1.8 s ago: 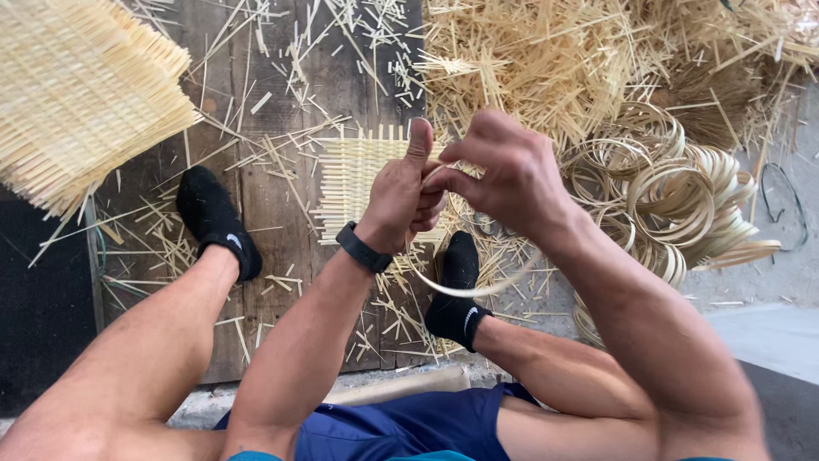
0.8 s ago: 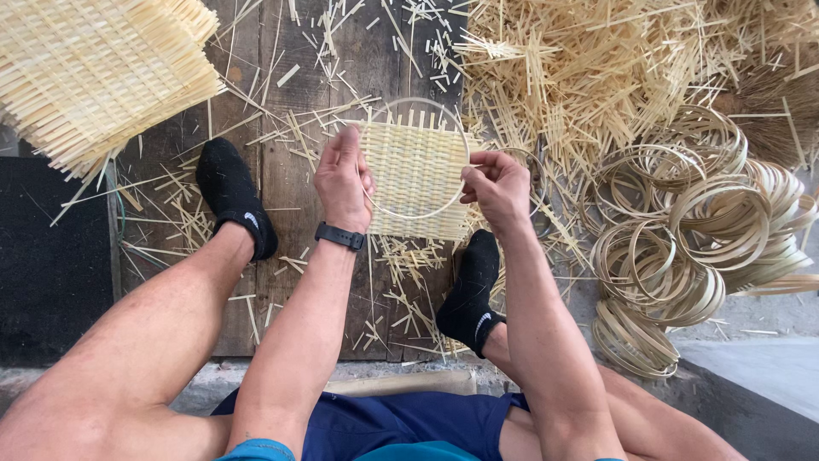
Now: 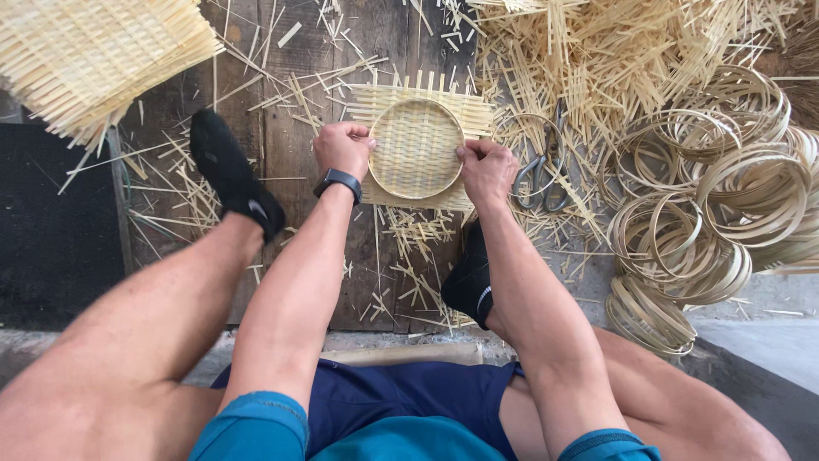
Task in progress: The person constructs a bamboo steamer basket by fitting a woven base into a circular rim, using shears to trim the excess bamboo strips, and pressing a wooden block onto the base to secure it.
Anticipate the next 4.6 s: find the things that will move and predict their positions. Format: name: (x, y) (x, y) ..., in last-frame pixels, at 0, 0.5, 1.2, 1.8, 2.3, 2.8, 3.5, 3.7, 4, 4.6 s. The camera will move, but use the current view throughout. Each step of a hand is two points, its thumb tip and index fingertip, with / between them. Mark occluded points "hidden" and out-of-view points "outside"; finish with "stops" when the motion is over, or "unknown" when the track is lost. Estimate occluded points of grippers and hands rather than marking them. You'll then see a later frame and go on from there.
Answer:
thin bamboo rim ring: (416, 149) (416, 151) (416, 157) (429, 151) (423, 155) (427, 125) (409, 162) (419, 145) (423, 146) (422, 152)
woven bamboo base mat: (417, 145) (417, 145) (417, 145) (426, 91) (414, 102) (453, 129) (479, 105) (516, 73) (499, 73) (493, 86)
round wooden mold with block handle: hidden hidden hidden hidden hidden hidden (410, 161) (420, 145) (425, 146) (422, 153)
narrow woven bamboo offcut: (578, 205) (578, 205) (578, 205) (578, 205) (578, 205) (578, 205) (578, 205) (578, 205) (589, 188) (635, 94)
left hand: (371, 141)/(364, 132) (371, 147)/(363, 143) (373, 143)/(367, 146) (428, 104)/(427, 102) (418, 100)/(418, 113) (435, 142)/(425, 111) (444, 174)/(394, 125) (442, 168)/(430, 121) (439, 173)/(444, 132) (448, 154)/(403, 66)
right hand: (461, 148)/(468, 143) (458, 148)/(463, 144) (460, 151)/(465, 146) (397, 201)/(400, 151) (436, 101)/(431, 104) (601, 165)/(608, 165) (603, 179)/(614, 172) (518, 206)/(549, 184) (526, 204)/(564, 183) (615, 139)/(601, 141)

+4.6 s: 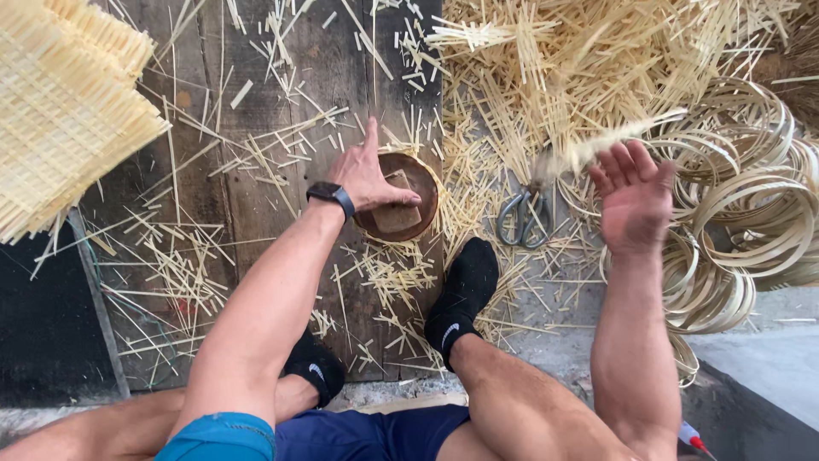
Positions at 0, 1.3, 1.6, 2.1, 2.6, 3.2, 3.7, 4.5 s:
thin bamboo rim ring: (395, 197) (411, 206) (410, 203) (416, 197) (414, 195) (416, 193) (417, 196) (407, 187)
woven bamboo base mat: (429, 173) (449, 173) (434, 157) (438, 153) (422, 147) (419, 152) (415, 153) (414, 139)
round wooden mold with block handle: (395, 199) (413, 208) (410, 206) (418, 196) (416, 194) (417, 192) (418, 195) (411, 187)
large metal shears: (529, 205) (494, 234) (483, 231) (491, 209) (493, 199) (485, 193) (478, 180) (480, 181)
left hand: (421, 198)/(368, 110) (415, 172)/(402, 162) (403, 156)/(399, 129) (428, 217)/(404, 154) (423, 219)/(422, 154) (434, 222)/(446, 176) (419, 232)/(449, 210) (417, 215)/(427, 157)
right hand: (602, 173)/(588, 174) (488, 251)/(515, 234) (481, 249)/(509, 249) (508, 218)/(521, 214) (507, 207)/(522, 207) (486, 202)/(513, 184) stops

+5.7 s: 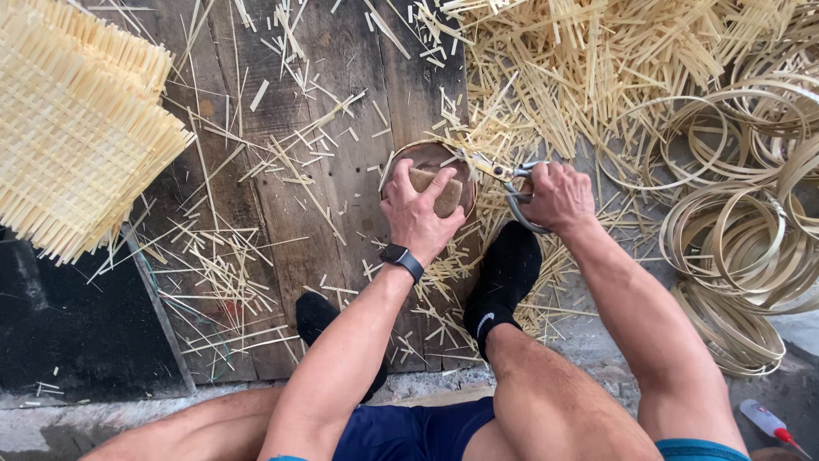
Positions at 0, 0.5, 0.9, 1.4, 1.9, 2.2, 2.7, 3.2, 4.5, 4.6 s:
thin bamboo rim ring: (429, 186) (429, 192) (432, 193) (443, 204) (442, 202) (442, 199) (444, 189) (464, 176) hidden hidden
woven bamboo base mat: (453, 145) hidden hidden hidden hidden hidden hidden (466, 169) hidden hidden
round wooden mold with block handle: (431, 187) (434, 194) (436, 193) (443, 208) (442, 204) (443, 201) (445, 191) (478, 212) (382, 168) (382, 168)
large metal shears: (507, 175) (527, 166) (536, 155) (554, 142) stops
left hand: (458, 211)/(450, 172) (443, 231)/(457, 200) (453, 214)/(450, 164) (441, 161)/(431, 155) (399, 193)/(391, 188) (402, 191)/(393, 183) (420, 218)/(426, 214) (447, 193)/(442, 161) (299, 159)/(281, 136) (171, 165)/(126, 130)
right hand: (517, 188)/(543, 181) (529, 184)/(560, 182) (532, 180)/(560, 183) (479, 189)/(483, 190) (480, 206)/(479, 204) (482, 205)/(482, 206) (477, 211)/(471, 215) (462, 212)/(480, 198) (451, 204)/(441, 202) (458, 211)/(450, 210)

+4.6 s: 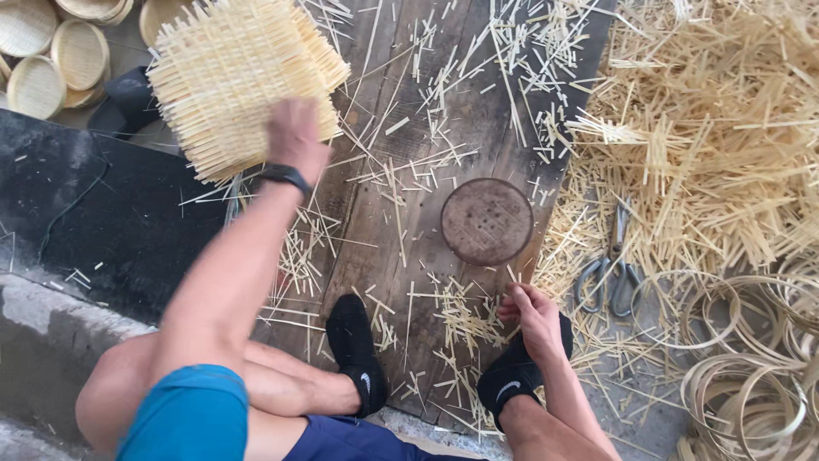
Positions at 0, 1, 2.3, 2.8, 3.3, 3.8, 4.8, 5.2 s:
woven bamboo base mat: (243, 87) (357, 45) (492, 225) (512, 259) stops
thin bamboo rim ring: hidden hidden hidden (563, 318) (509, 386) (508, 362) (517, 291) (502, 239)
left hand: (324, 144)/(316, 106) (324, 98)/(337, 101) (456, 220)/(446, 196) (525, 249)/(545, 250) (518, 239)/(535, 291) (474, 213)/(475, 281) (483, 211)/(478, 231) (473, 209)/(464, 221)
right hand: (517, 289)/(507, 286) (531, 275)/(517, 269) (655, 343)/(669, 337) (636, 375)/(622, 360) (505, 302)/(511, 286) (485, 297)/(498, 275) (589, 245)/(559, 269) (557, 251)/(561, 250)

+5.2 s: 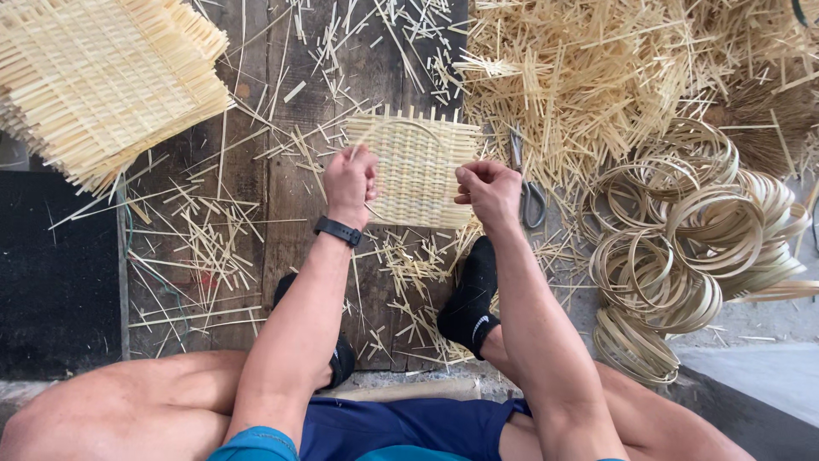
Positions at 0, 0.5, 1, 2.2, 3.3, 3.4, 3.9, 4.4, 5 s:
round wooden mold with block handle: hidden hidden hidden hidden hidden hidden hidden (390, 176) (415, 173)
woven bamboo base mat: (415, 169) (415, 169) (415, 169) (415, 169) (428, 137) (418, 149) (417, 160) (435, 171) (466, 127)
thin bamboo rim ring: (407, 170) (397, 175) (401, 175) (401, 184) (418, 169) (410, 172) (408, 175) (385, 186) (413, 173)
left hand: (373, 146)/(366, 160) (352, 161)/(350, 153) (355, 160)/(353, 155) (356, 167)/(352, 167) (420, 127)/(419, 133) (419, 126)/(418, 133) (414, 127)/(406, 132) (389, 208)/(398, 203) (430, 197)/(430, 150)
right hand: (457, 168)/(460, 167) (438, 175)/(441, 163) (443, 169)/(448, 160) (442, 178)/(449, 171) (398, 189)/(398, 162) (422, 142)/(429, 114) (431, 131)/(429, 151) (523, 217)/(530, 213) (496, 235)/(496, 222)

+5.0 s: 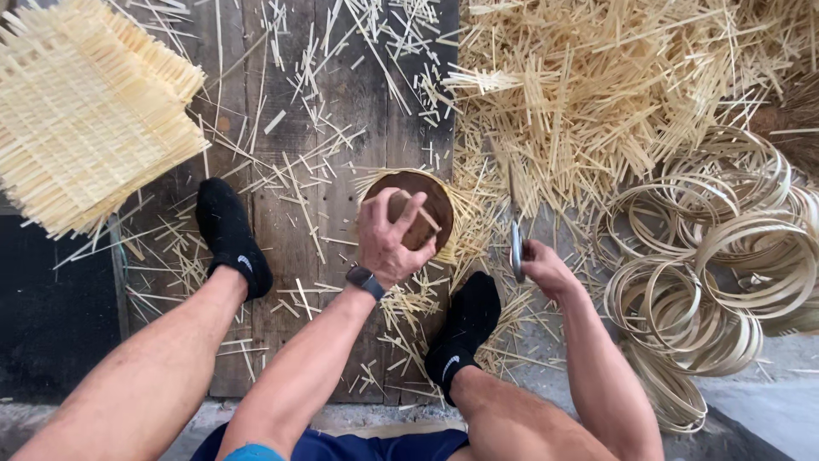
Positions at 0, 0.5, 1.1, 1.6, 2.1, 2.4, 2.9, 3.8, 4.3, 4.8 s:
round wooden mold with block handle: (409, 214) (413, 222) stops
large metal shears: (516, 233) (478, 223) (488, 230) (501, 227) (478, 221) (484, 225) (478, 222) (481, 220) (500, 219) (504, 210)
woven bamboo base mat: (442, 186) (390, 192) (413, 189) (411, 186) (393, 196) (401, 190) (428, 188) (438, 192) hidden hidden
thin bamboo rim ring: (407, 214) (412, 223) stops
left hand: (428, 237)/(422, 191) (436, 244)/(407, 190) (414, 255)/(424, 196) (417, 250)/(433, 197) (431, 253)/(434, 203) (416, 264)/(441, 227) (432, 248)/(419, 190) (436, 252)/(437, 207) (426, 261)/(443, 234) (427, 259)/(444, 227)
right hand: (510, 268)/(513, 251) (480, 232)/(509, 218) (501, 238)/(515, 228) (506, 236)/(532, 233) (477, 236)/(509, 217) (491, 230)/(514, 217) (485, 233)/(510, 214) (502, 235)/(513, 225) (509, 230)/(525, 231) (515, 227)/(525, 237)

